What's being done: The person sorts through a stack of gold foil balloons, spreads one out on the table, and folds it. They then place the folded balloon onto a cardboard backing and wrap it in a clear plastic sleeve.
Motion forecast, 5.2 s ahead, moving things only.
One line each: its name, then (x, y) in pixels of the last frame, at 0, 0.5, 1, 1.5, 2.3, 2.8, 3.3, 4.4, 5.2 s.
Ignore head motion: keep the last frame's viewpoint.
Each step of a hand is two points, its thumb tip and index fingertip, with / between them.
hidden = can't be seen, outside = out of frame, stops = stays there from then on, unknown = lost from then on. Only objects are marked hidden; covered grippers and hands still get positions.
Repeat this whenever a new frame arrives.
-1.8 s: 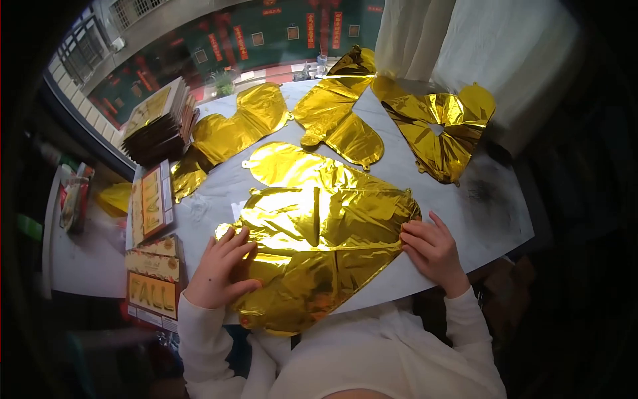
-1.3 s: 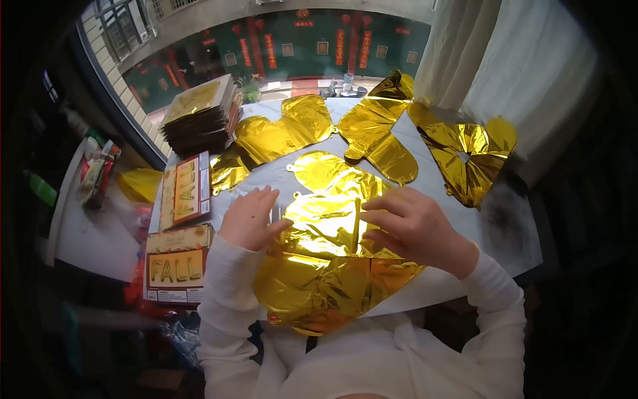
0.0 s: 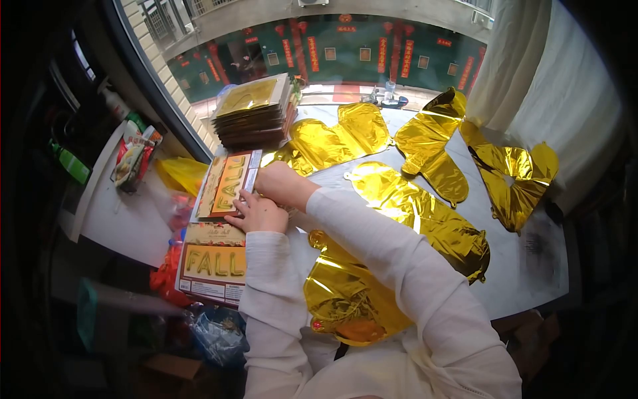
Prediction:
gold foil letter F balloon: (324, 146) (337, 138) (337, 138) (321, 125) (481, 89) (441, 206) (461, 161) (375, 270) (378, 265)
left hand: (273, 208)/(256, 197) (273, 207)/(249, 190) (290, 194)/(267, 159) (303, 196)/(291, 177) (300, 185)/(284, 170) (377, 248)/(350, 156) (368, 249)/(368, 237) (340, 327)/(322, 270) (342, 330)/(325, 273)
right hand: (262, 190)/(266, 190) (286, 163)/(285, 157) (286, 166)/(288, 160) (321, 100)/(319, 105) (528, 46)/(503, 32) (553, 105)/(521, 82) (588, 154)/(575, 121) (429, 281)/(414, 256) (428, 261)/(416, 235)

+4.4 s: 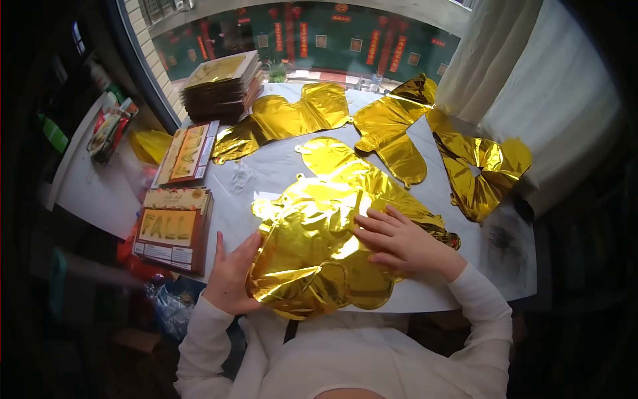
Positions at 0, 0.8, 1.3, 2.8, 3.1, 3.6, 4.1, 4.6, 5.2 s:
gold foil letter A balloon: (359, 190) (359, 190) (359, 190) (362, 201) (358, 204) (355, 206) (358, 209) (369, 208) (363, 208)
gold foil letter F balloon: (319, 244) (324, 238) (330, 237) (343, 242) (338, 249) (338, 249) (334, 255) (343, 255) (338, 255)
left hand: (276, 298)/(257, 235) (278, 302)/(263, 240) (267, 306)/(264, 280) (279, 317)/(278, 314) (263, 313)/(267, 308) (246, 297)/(252, 292) (243, 305)/(247, 303) (241, 308)/(245, 308) (241, 294)/(250, 277)
right hand: (373, 260)/(357, 232) (373, 239)/(361, 211) (381, 272)/(379, 236) (385, 296)/(385, 288) (390, 306)/(389, 297) (391, 306)/(385, 296) (386, 312)/(380, 299) (382, 315)/(378, 302) (377, 312)/(370, 304)

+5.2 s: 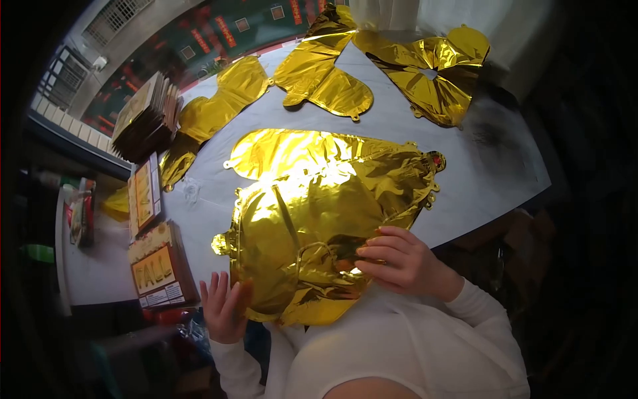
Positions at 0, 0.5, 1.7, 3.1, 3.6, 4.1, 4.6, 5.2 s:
gold foil letter A balloon: (324, 162) (321, 166) (326, 166) (330, 168) (327, 165) (330, 168) (336, 167) (323, 166)
gold foil letter F balloon: (307, 224) (304, 224) (307, 213) (315, 210) (312, 210) (319, 210) (335, 208) (330, 206)
left hand: (238, 303)/(236, 284) (244, 294)/(244, 285) (277, 281)/(283, 274) (256, 242)/(233, 209) (259, 255)/(251, 233) (305, 250)/(297, 218) (327, 234)/(312, 195) (327, 235)/(309, 197)
right hand: (374, 270)/(360, 265) (357, 239)/(360, 235) (356, 212)/(335, 206) (387, 227)/(380, 200) (388, 219)/(380, 203) (387, 220)/(377, 210) (406, 224)/(402, 207) (348, 168)/(353, 158)

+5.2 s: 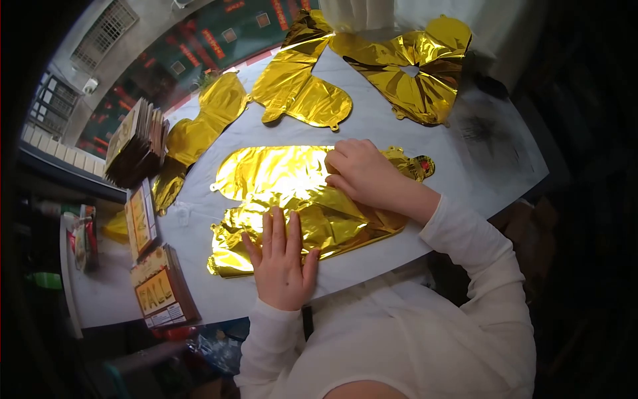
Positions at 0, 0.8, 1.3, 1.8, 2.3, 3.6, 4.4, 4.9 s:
gold foil letter A balloon: (304, 182) (305, 182) (307, 183) (316, 183) (304, 184) (302, 181) (313, 179) (320, 184)
gold foil letter F balloon: (314, 221) (312, 221) (316, 225) (313, 224) (304, 228) (284, 228) (297, 226) (318, 224)
left hand: (313, 250)/(292, 214) (289, 243)/(275, 216) (295, 239)/(275, 206) (293, 242)/(274, 209) (294, 241)/(278, 207) (233, 267)/(218, 246) (307, 259)/(284, 223) (308, 261)/(289, 225)
right hand: (330, 180)/(333, 170) (336, 180)/(342, 171) (339, 202)/(335, 182) (342, 283)/(331, 225) (339, 260)/(319, 207) (325, 250)/(297, 222) (326, 250)/(298, 221) (370, 165)/(372, 161)

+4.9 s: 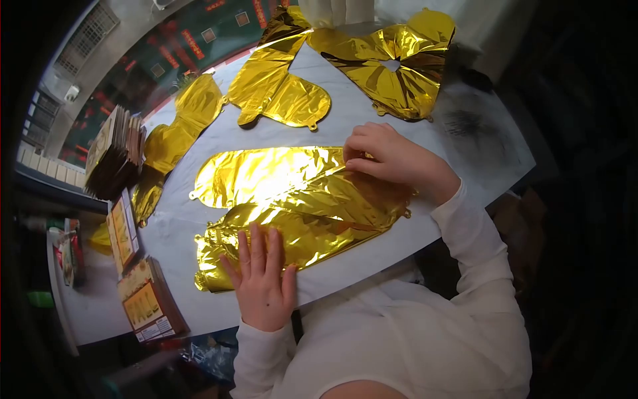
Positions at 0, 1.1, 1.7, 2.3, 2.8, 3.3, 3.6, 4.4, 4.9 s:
gold foil letter A balloon: (299, 188) (280, 185) (273, 185) (267, 190) (274, 183) (266, 214) (259, 226) (289, 222) (303, 216)
gold foil letter F balloon: (299, 229) (275, 231) (276, 236) (284, 234) (283, 242) (283, 250) (277, 263) hidden hidden
left hand: (292, 267)/(270, 231) (285, 261)/(255, 227) (275, 257)/(247, 224) unknown
right hand: (351, 165)/(353, 160) (319, 268)/(285, 240) (328, 267)/(296, 235) (355, 245)/(338, 177) (276, 168)/(271, 139) (294, 220)/(270, 207) (295, 261)/(267, 240) (314, 221)/(293, 209) (356, 163)/(348, 158)

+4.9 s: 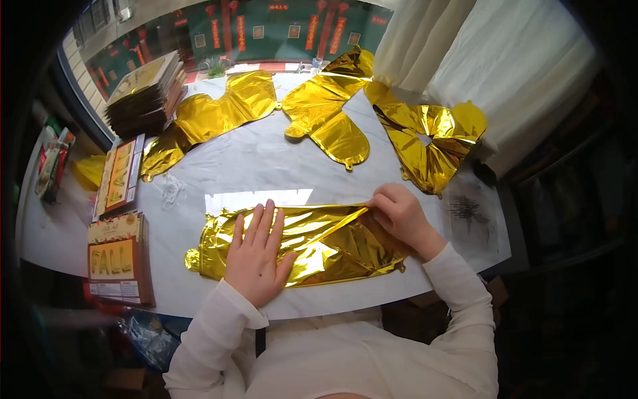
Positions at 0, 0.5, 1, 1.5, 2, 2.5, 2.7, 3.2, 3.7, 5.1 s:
right hand: (375, 211)/(374, 205) (389, 200)/(384, 194) (323, 263)/(321, 214) (361, 242)/(359, 197) (383, 238)/(387, 201) (389, 234)/(393, 197) (388, 233)/(392, 196) (392, 226)/(395, 193) (348, 258)/(338, 215) (357, 238)/(364, 198)

